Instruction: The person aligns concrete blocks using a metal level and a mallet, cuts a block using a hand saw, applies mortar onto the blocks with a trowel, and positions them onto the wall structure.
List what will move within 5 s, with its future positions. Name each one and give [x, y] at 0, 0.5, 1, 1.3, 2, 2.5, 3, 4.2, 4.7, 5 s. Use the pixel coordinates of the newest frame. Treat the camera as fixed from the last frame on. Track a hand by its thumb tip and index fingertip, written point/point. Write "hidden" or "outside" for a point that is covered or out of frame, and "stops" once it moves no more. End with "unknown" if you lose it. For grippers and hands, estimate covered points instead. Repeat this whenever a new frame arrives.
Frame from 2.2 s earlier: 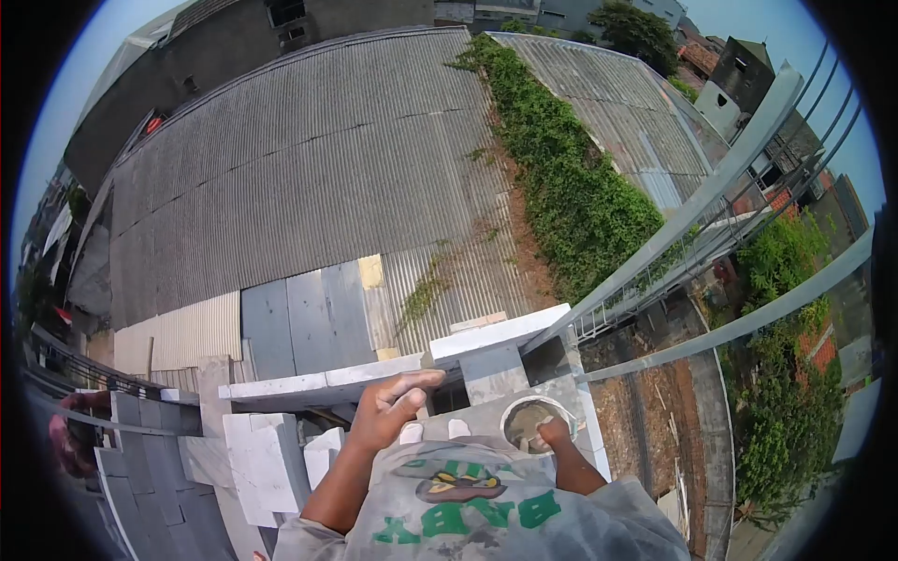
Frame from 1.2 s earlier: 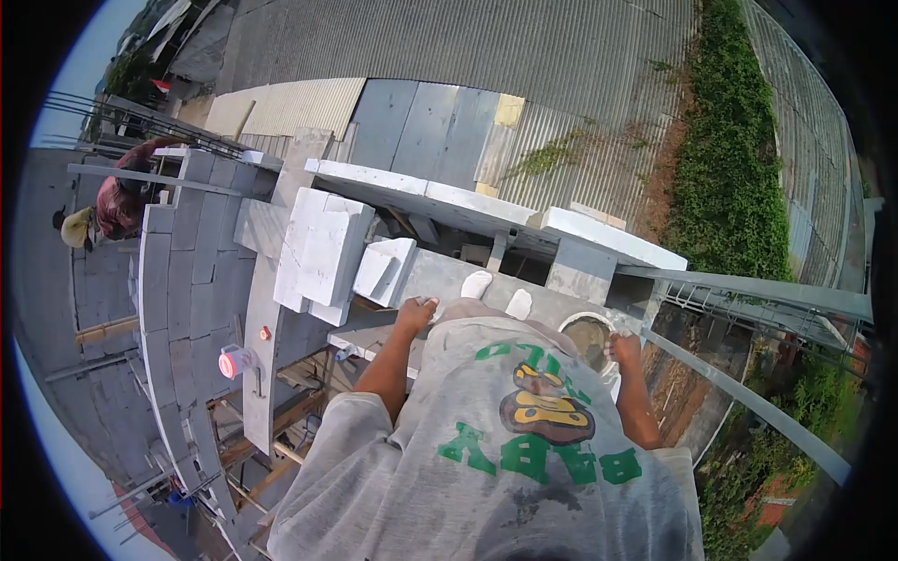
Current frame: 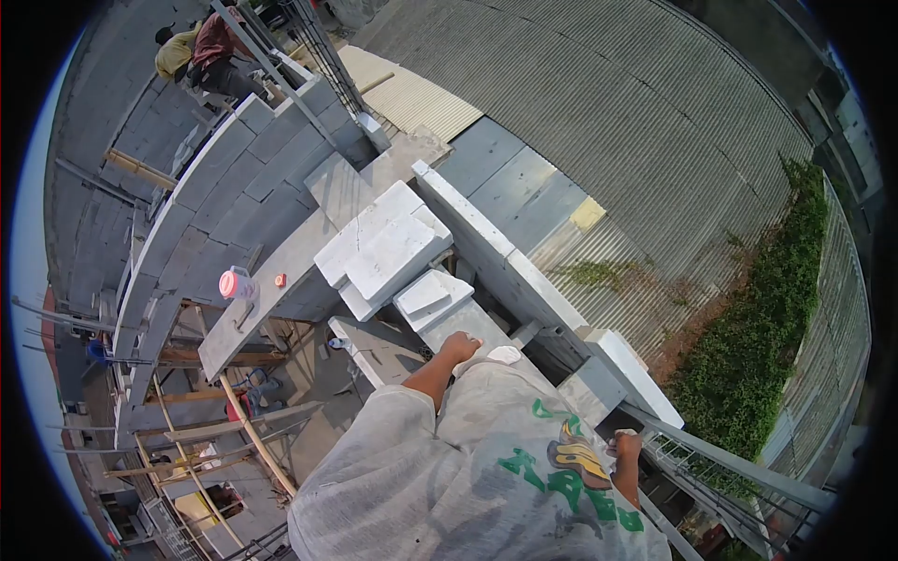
left hand: [480, 341]/[469, 346] [482, 328]/[468, 327] [496, 317]/[481, 317] [517, 274]/[520, 283] [580, 182]/[597, 193] [612, 383]/[613, 368] [583, 378]/[582, 362] [533, 370]/[527, 359] [581, 362]/[580, 351] [441, 276]/[448, 281]
right hand: [617, 434]/[614, 435] [621, 423]/[619, 421] [625, 424]/[624, 421] [622, 436]/[621, 436] [617, 432]/[614, 433] [613, 433]/[611, 433] [617, 425]/[614, 425] [615, 425]/[613, 425] [630, 402]/[628, 402] [616, 369]/[616, 372]

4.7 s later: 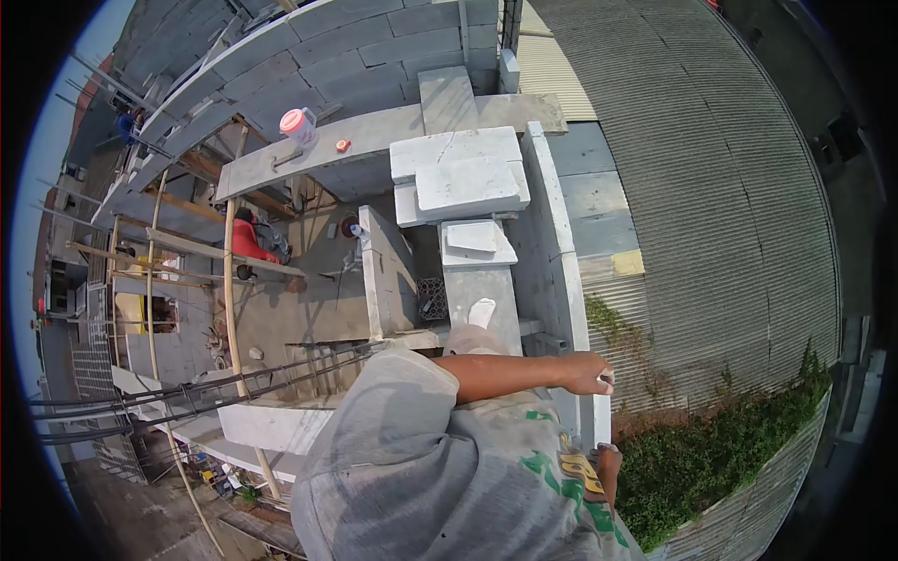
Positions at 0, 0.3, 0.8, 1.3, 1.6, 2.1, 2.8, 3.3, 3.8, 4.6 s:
left hand: [607, 388]/[607, 378] [540, 237]/[539, 244] [473, 291]/[467, 285] [472, 292]/[469, 287] [496, 293]/[489, 288] [449, 203]/[445, 211] [499, 247]/[491, 252] [515, 283]/[506, 282] [518, 279]/[507, 277] [509, 286]/[499, 287]
right hand: [599, 446]/[597, 444] [610, 411]/[607, 413] [593, 298]/[593, 300] [605, 313]/[614, 318] [597, 309]/[601, 314] [593, 294]/[592, 297] [602, 366]/[601, 364] [583, 405]/[580, 407] [584, 418]/[581, 419] [595, 404]/[590, 406]

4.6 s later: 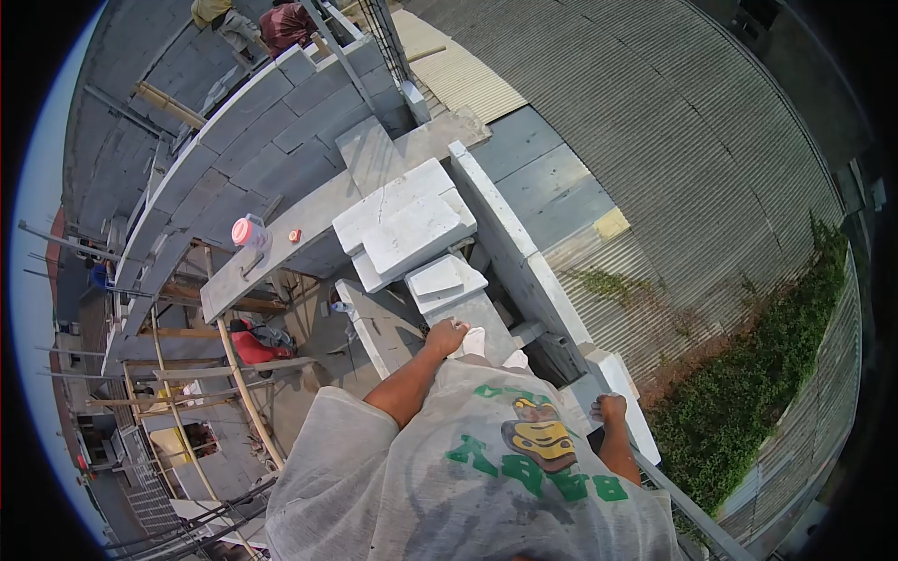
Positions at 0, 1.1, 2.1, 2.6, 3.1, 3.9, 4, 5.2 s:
left hand: [467, 325]/[461, 328] [458, 322]/[452, 325] [451, 322]/[445, 324] [444, 324]/[439, 327] [445, 324]/[440, 327] [446, 326]/[439, 328] [446, 326]/[439, 329] [530, 330]/[519, 329]
right hand: [601, 395]/[597, 399] [593, 384]/[591, 387] [587, 382]/[585, 384] [584, 375]/[583, 379] [584, 378]/[583, 381] [585, 377]/[583, 381] [585, 378]/[583, 381] [558, 464]/[555, 469]

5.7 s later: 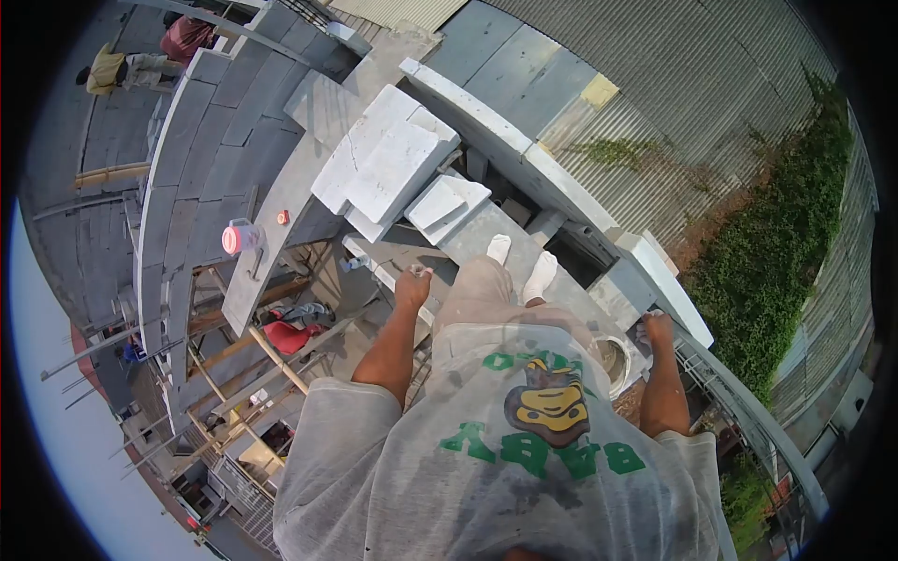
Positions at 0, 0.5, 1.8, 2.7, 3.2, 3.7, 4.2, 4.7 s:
small broken white concrete block: [438, 205] [438, 205] [502, 195] [600, 397] [593, 408] [613, 431] [623, 436] [642, 421]
left hand: [432, 271]/[421, 269] [440, 236]/[419, 206] [506, 166]/[509, 191] [638, 362]/[616, 361] [633, 398]/[619, 383] [630, 419]/[639, 394] [593, 434]/[624, 434] [625, 414]/[651, 402]
right hand: [642, 314]/[642, 320] [578, 274]/[578, 280] [523, 219]/[557, 217] [593, 426]/[591, 412] [573, 434]/[568, 421] [602, 452]/[590, 450] [622, 436]/[598, 453] [652, 415]/[632, 429]

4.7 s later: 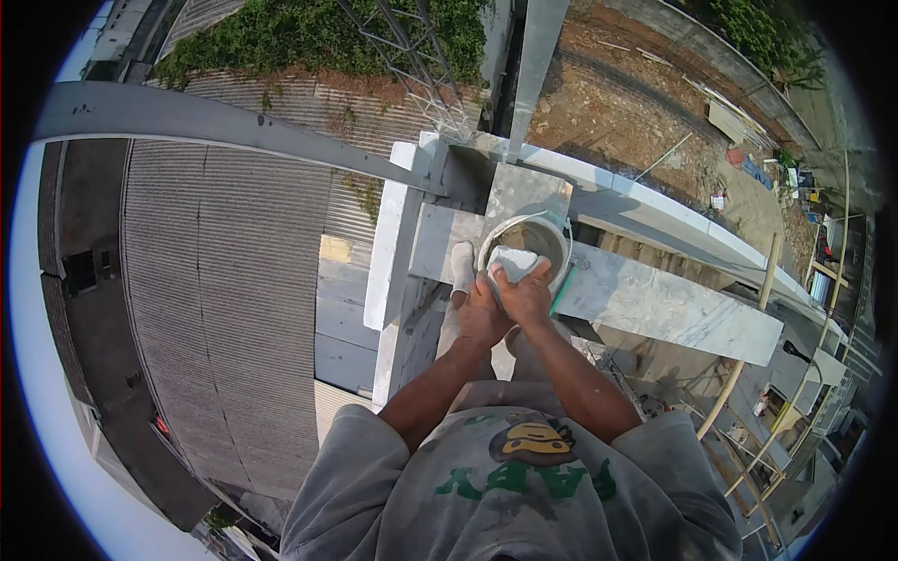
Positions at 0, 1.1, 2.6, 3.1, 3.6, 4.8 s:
small broken white concrete block: [516, 265] [364, 125] [420, 129] [419, 129] [380, 118] [399, 424]
left hand: [514, 310]/[482, 273] [359, 135]/[333, 132] [422, 136]/[392, 127] [419, 136]/[392, 131] [377, 127]/[353, 123] [368, 439]/[384, 411]
right hand: [494, 270]/[540, 264] [554, 247]/[564, 245] [567, 225]/[572, 223] [569, 224]/[573, 223] [567, 228]/[570, 226] [385, 428]/[388, 389]

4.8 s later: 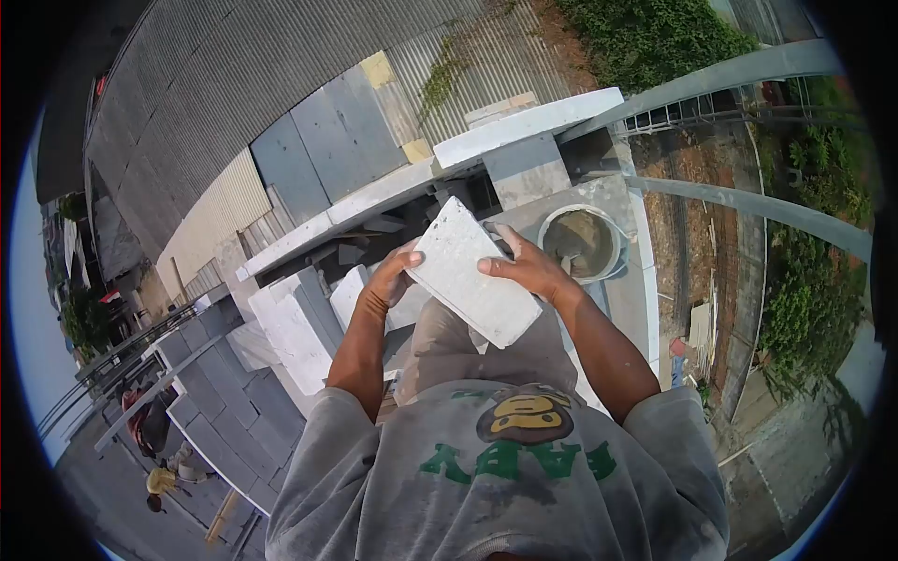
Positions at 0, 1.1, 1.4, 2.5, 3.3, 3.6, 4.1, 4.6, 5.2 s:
small broken white concrete block: [470, 272] [336, 373] [333, 386] [381, 369] [380, 359] [369, 367] [340, 393] [338, 399] [424, 345]
hand saw with wrapped handle: hidden hidden hidden hidden [331, 297] [335, 314] [316, 374] [324, 376] [398, 341]
left hand: [418, 256]/[437, 241] [346, 385]/[324, 390] [343, 394]/[328, 403] [378, 379]/[389, 385] [381, 364]/[389, 375] [369, 369]/[378, 379] [339, 386]/[347, 402] [331, 390]/[347, 402] [417, 337]/[435, 352]
right hand: [483, 267]/[487, 230] [500, 254]/[504, 245] [410, 252]/[414, 250] [327, 277]/[323, 273] [325, 286]/[321, 287] [327, 312]/[326, 309] [294, 347]/[289, 348] [304, 349]/[300, 350] [359, 325]/[358, 326]

